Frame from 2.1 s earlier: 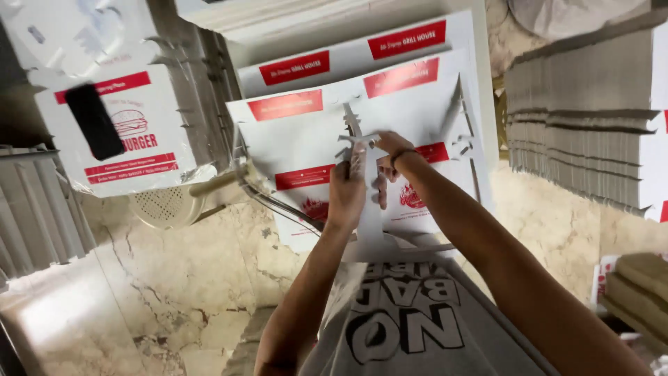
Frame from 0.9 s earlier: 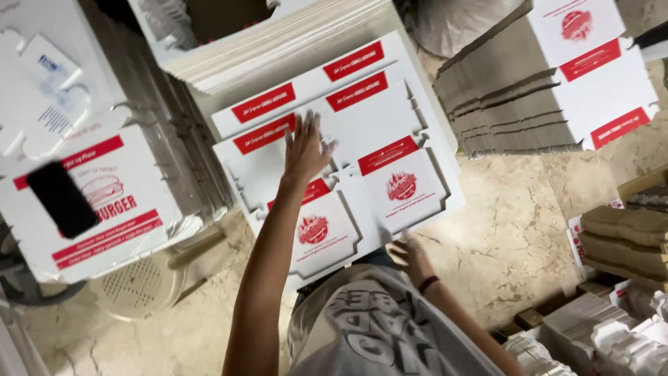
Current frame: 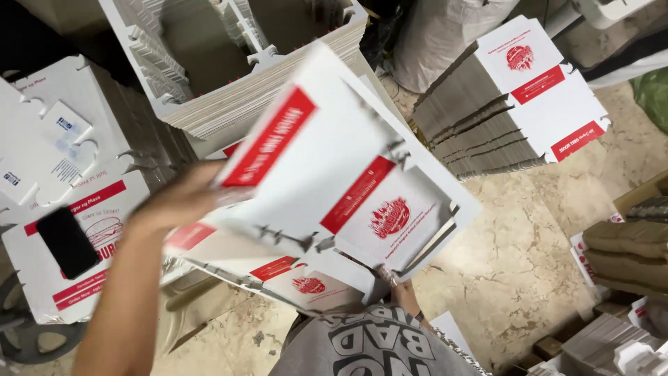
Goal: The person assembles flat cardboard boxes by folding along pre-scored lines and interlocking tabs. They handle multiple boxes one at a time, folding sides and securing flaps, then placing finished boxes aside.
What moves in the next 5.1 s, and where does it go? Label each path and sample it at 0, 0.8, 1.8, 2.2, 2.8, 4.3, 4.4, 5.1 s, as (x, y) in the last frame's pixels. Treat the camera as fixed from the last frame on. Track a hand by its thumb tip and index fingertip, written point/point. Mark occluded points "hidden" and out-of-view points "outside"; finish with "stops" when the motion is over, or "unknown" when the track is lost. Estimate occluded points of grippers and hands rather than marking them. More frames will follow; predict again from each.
white die-cut cardboard sheet with outer frame: (324, 204) (360, 174) (315, 200) (315, 195) (315, 192) (318, 187) (319, 185) (323, 186)
white and red grill house box blank: (256, 256) (439, 190) (366, 185) (363, 178) stops
left hand: (253, 195)/(260, 186) (290, 278)/(293, 274) (331, 284)/(333, 280) (395, 207)/(380, 188) (406, 205)/(389, 172) (415, 203)/(398, 174) (419, 203)/(398, 173) (413, 209)/(396, 175)
right hand: (381, 279)/(379, 264) (370, 121)/(415, 121) (434, 201)/(438, 201) (433, 204)/(429, 199) (425, 199)/(424, 197) (427, 205)/(431, 210) (426, 200)/(428, 214) (427, 208)/(440, 223)

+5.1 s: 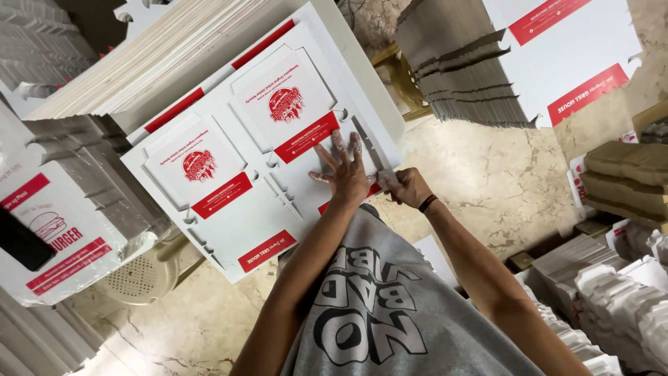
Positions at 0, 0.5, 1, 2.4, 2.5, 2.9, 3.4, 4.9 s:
left hand: (370, 176)/(351, 137) (361, 176)/(355, 140) (315, 210)/(340, 198) (307, 206)/(342, 186) (308, 205)/(344, 186) (324, 214)/(345, 177) (326, 204)/(345, 171) (382, 204)/(378, 187)
right hand: (383, 179)/(396, 196) (384, 178)/(394, 198) (327, 218)/(331, 227) (309, 220)/(317, 228) (311, 218)/(317, 227) (320, 215)/(312, 224) (313, 226)/(307, 241) (401, 182)/(384, 190)

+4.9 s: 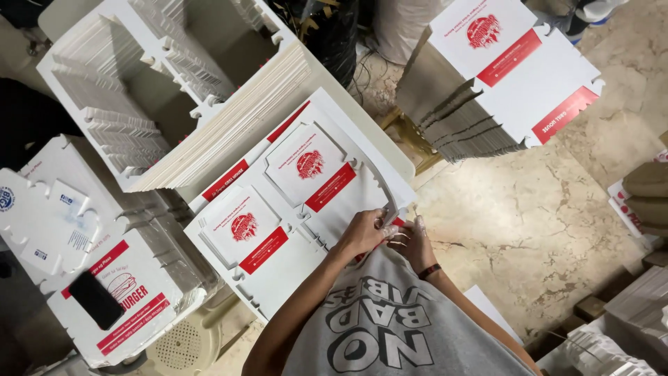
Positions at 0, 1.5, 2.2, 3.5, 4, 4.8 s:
white die-cut cardboard sheet with outer frame: (295, 216) (292, 215) (319, 168) (319, 168) (319, 168) (294, 216)
white and red grill house box blank: (336, 193) (449, 175) (506, 86) (513, 66) stops
left hand: (396, 231)/(392, 219) (385, 234)/(373, 211) (416, 52)/(414, 31) (447, 42)/(446, 8) (408, 65)/(393, 8) (268, 329)/(250, 317)
right hand: (415, 216)/(401, 226) (515, 176)/(513, 198) (604, 106)/(637, 90) (600, 70)/(594, 68) (662, 100)/(649, 94) (353, 252)/(344, 264)

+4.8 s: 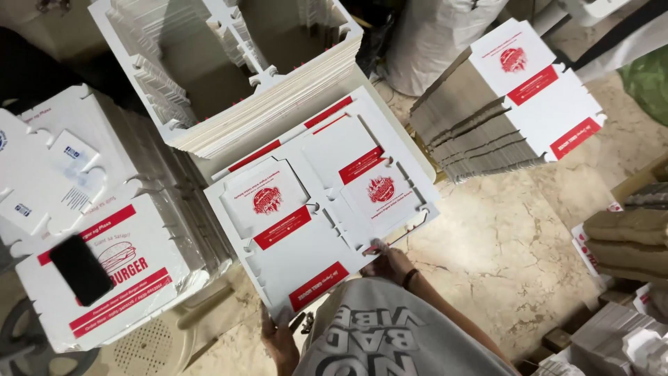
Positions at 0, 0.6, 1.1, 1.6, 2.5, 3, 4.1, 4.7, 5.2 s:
left hand: (289, 308)/(265, 297) (278, 301)/(261, 285) (280, 294)/(265, 290) (348, 247)/(320, 217) (355, 258)/(335, 223) (356, 257)/(336, 221) (347, 254)/(332, 219) (336, 269)/(350, 243) (326, 266)/(353, 255)
right hand: (377, 241)/(367, 253) (352, 254)/(344, 253) (361, 255)/(359, 261) (365, 256)/(364, 251) (371, 250)/(376, 252) (368, 252)/(379, 256) (368, 252)/(377, 274) (350, 265)/(357, 277) (347, 272)/(349, 283)

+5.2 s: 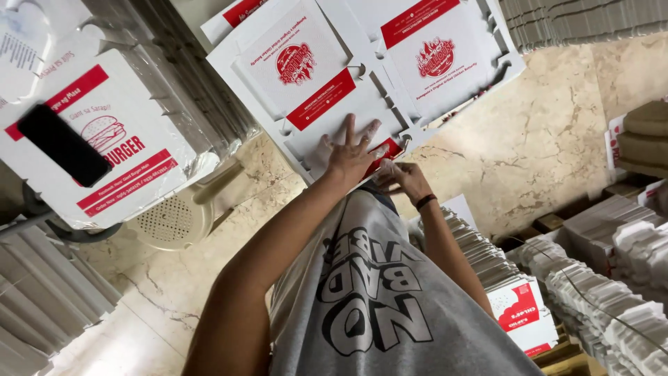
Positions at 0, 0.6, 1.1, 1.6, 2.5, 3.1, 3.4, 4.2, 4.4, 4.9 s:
white die-cut cardboard sheet with outer frame: (365, 65) (368, 73) (364, 58) (374, 60) (376, 67) (366, 56) (372, 51) (374, 56) stops
left hand: (356, 158)/(388, 146) (343, 170)/(376, 157) (336, 170)/(365, 151) (337, 169)/(370, 155) (337, 169)/(369, 153) (326, 144)/(342, 112) (309, 137)/(271, 104) (296, 150)/(287, 128) (290, 148)/(286, 130) (288, 148)/(287, 118)
right hand: (379, 165)/(380, 176) (345, 196)/(345, 202) (334, 199)/(343, 210) (339, 188)/(336, 207) (348, 188)/(345, 196) (363, 215)/(361, 217) (492, 30)/(509, 3) outside outside outside

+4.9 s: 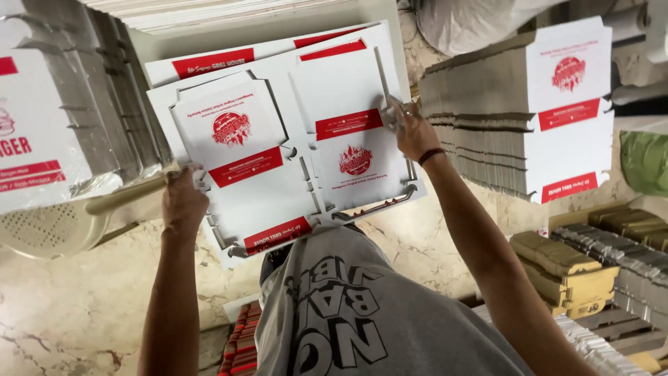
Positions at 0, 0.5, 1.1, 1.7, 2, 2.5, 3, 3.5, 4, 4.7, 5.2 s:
white die-cut cardboard sheet with outer frame: (297, 144) (297, 144) (300, 145) (300, 152) (316, 171) (304, 148) (306, 149) outside outside outside outside
left hand: (193, 197)/(203, 168) (197, 194)/(203, 168) (200, 186)/(205, 165) (154, 202)/(177, 164) (148, 213)/(170, 172) (206, 181)/(207, 160) (149, 211)/(156, 180) outside outside outside outside
right hand: (398, 129)/(392, 104) (399, 126)/(395, 112) (403, 127)/(397, 103) (433, 117)/(414, 100) (484, 120)/(448, 106) (406, 134)/(398, 116) (455, 131)/(437, 113) outside outside outside outside

